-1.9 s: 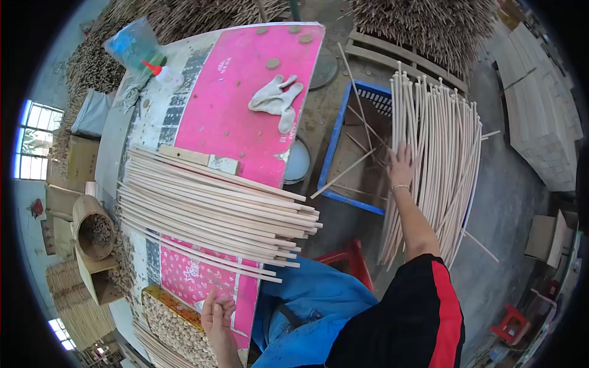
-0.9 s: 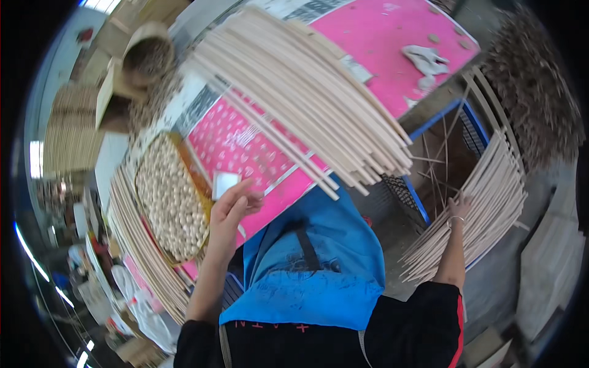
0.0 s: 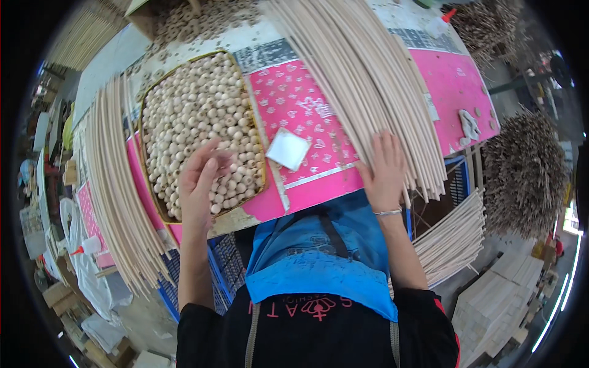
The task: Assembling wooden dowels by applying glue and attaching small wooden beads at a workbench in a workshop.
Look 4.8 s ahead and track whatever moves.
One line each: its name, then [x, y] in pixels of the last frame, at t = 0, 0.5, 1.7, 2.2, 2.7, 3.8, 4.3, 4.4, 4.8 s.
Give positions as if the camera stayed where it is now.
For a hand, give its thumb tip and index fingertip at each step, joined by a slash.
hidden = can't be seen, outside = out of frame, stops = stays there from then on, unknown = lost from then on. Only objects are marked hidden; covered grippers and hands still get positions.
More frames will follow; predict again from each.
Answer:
long wooden dowel: hidden [370, 90] [363, 61] [370, 72] [414, 109] [408, 141] [435, 162] [434, 164] [423, 184]
round wooden bead: hidden hidden hidden [245, 153] [263, 150] [283, 155] [290, 149] [277, 150] [234, 106]
left hand: [213, 160]/[216, 140] [246, 150]/[247, 136] [256, 155]/[253, 148] [248, 159]/[250, 145] [263, 151]/[266, 142] [276, 157]/[284, 146] [283, 152]/[290, 139] [275, 150]/[278, 133] [238, 102]/[243, 85]
right hand: [360, 163]/[379, 135] [375, 152]/[381, 143] [293, 134]/[297, 131] [295, 135]/[298, 132] [348, 120]/[339, 120] [342, 144]/[334, 140] [352, 152]/[344, 148] [334, 154]/[329, 147] [428, 194]/[442, 182]

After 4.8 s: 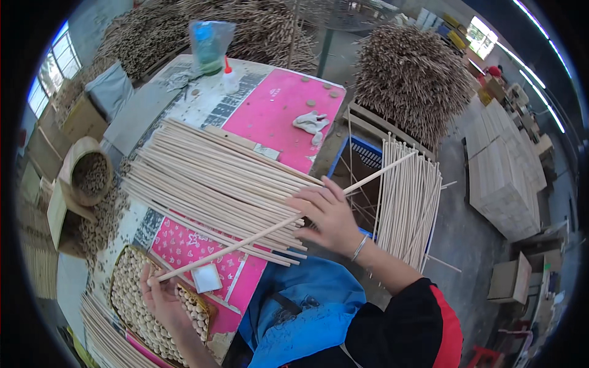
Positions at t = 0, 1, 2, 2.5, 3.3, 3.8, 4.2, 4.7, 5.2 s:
long wooden dowel: hidden hidden [219, 172] [186, 194] [184, 204] [205, 201] [213, 211] [214, 205] [168, 209]
round wooden bead: hidden hidden hidden [182, 287] [186, 301] [187, 298] [190, 287] [185, 294] [186, 298]
left hand: [151, 278]/[147, 265] [207, 259]/[204, 243] [184, 290]/[180, 286] [184, 290]/[182, 287] [184, 305]/[184, 295] [186, 301]/[185, 292] [189, 291]/[188, 283] [185, 296]/[184, 289] [184, 301]/[185, 294]
right hand: [295, 226]/[292, 209] [402, 208]/[406, 203] [266, 193]/[263, 190] [199, 257]/[198, 252] [189, 265]/[193, 261] [196, 242]/[200, 244] [204, 216]/[204, 225] [200, 228]/[202, 234] [185, 270]/[188, 265]

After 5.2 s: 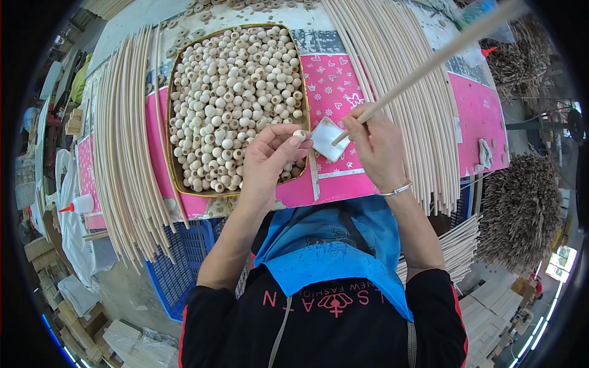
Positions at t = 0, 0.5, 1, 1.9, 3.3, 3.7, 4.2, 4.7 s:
long wooden dowel: [419, 74] [462, 128] [462, 138] [454, 143] [428, 197] [428, 243] hidden hidden
round wooden bead: [299, 135] [314, 134] [331, 136] [328, 143] [345, 35] hidden hidden hidden
left hand: [296, 136]/[299, 130] [311, 133]/[314, 127] [327, 137]/[330, 131] [326, 144]/[330, 138] [347, 26]/[356, 38] [426, 147]/[424, 131] [341, 138]/[348, 123] [276, 116]/[279, 98]
right hand: [348, 119]/[352, 118] [433, 119]/[417, 121] [454, 130]/[433, 128] [438, 134]/[417, 133] [426, 223]/[430, 214] [426, 249]/[424, 246] [452, 199]/[458, 190] [437, 165]/[437, 163]

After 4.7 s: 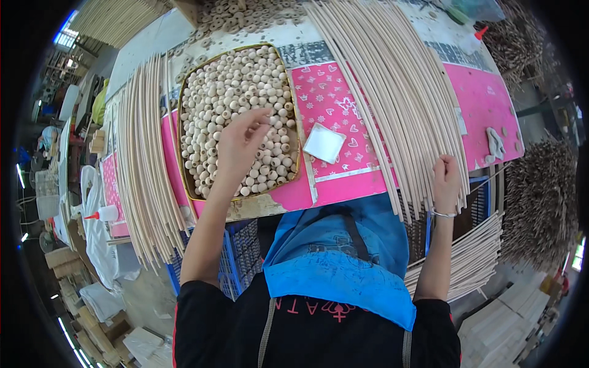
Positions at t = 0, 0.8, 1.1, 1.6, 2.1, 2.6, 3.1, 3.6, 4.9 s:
long wooden dowel: [426, 97] [387, 64] [424, 85] [448, 109] [441, 114] [436, 127] [462, 159] [413, 174] hidden
round wooden bead: hidden [291, 133] [290, 131] [306, 128] [321, 134] [313, 137] [307, 119] [257, 76] hidden
left hand: [267, 126]/[269, 110] [290, 137]/[294, 124] [286, 132]/[292, 125] [302, 128]/[308, 122] [315, 133]/[323, 128] [310, 137]/[317, 132] [311, 122]/[313, 108] [262, 74]/[272, 62] [305, 134]/[315, 119]
right hand: [440, 159]/[441, 157] [330, 122]/[334, 118] [359, 114]/[361, 112] [424, 104]/[412, 106] [417, 112]/[403, 112] [409, 123]/[397, 122] [393, 134]/[382, 130] [437, 206]/[445, 198] [423, 174]/[429, 169]

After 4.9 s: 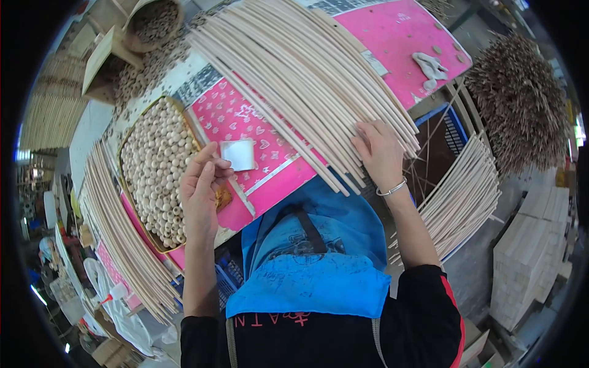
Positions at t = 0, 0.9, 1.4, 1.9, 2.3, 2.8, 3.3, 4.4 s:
long wooden dowel: hidden [318, 32] [253, 48] [283, 52] [284, 56] [284, 65] [298, 68] [295, 162]
round wooden bead: hidden hidden [197, 166] [202, 164] [217, 150] [231, 147] [229, 155] [205, 149]
left hand: [208, 163]/[215, 145] [201, 144]/[196, 138] [192, 168]/[198, 158] [198, 166]/[204, 156] [213, 152]/[220, 144] [224, 150]/[233, 140] [223, 157]/[231, 147] [213, 151]/[208, 132]
right hand: [356, 139]/[361, 130] [341, 103]/[338, 94] [232, 138]/[235, 134] [245, 124]/[246, 120] [248, 97]/[247, 97] [248, 103]/[245, 106] [250, 115]/[249, 114] [278, 200]/[271, 187]

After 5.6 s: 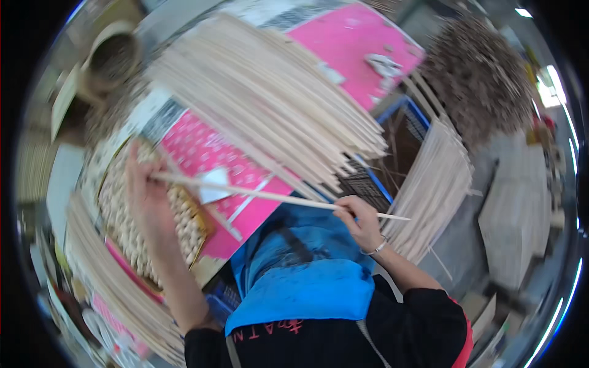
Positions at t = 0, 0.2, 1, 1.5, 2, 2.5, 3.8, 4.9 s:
long wooden dowel: [276, 197] [292, 187] hidden hidden hidden hidden hidden hidden
round wooden bead: [153, 175] [178, 120] hidden hidden hidden hidden hidden hidden
long wooden dowel: hidden hidden hidden [284, 60] [234, 77] [243, 80] [261, 100] [287, 137]
round wooden bead: hidden hidden hidden hidden hidden [182, 195] [202, 187] [197, 188]
left hand: [134, 165]/[135, 143] [192, 123]/[175, 91] [208, 191]/[211, 171] [176, 203]/[171, 192] [180, 191]/[173, 186] [178, 198]/[182, 185] [208, 193]/[202, 180] [202, 193]/[196, 176]
right hand: [336, 212]/[338, 204] [354, 216]/[349, 217] [338, 146]/[337, 133] [317, 116]/[311, 115] [214, 161]/[216, 155] [217, 159]/[218, 155] [222, 147]/[221, 142] [240, 160]/[237, 161]

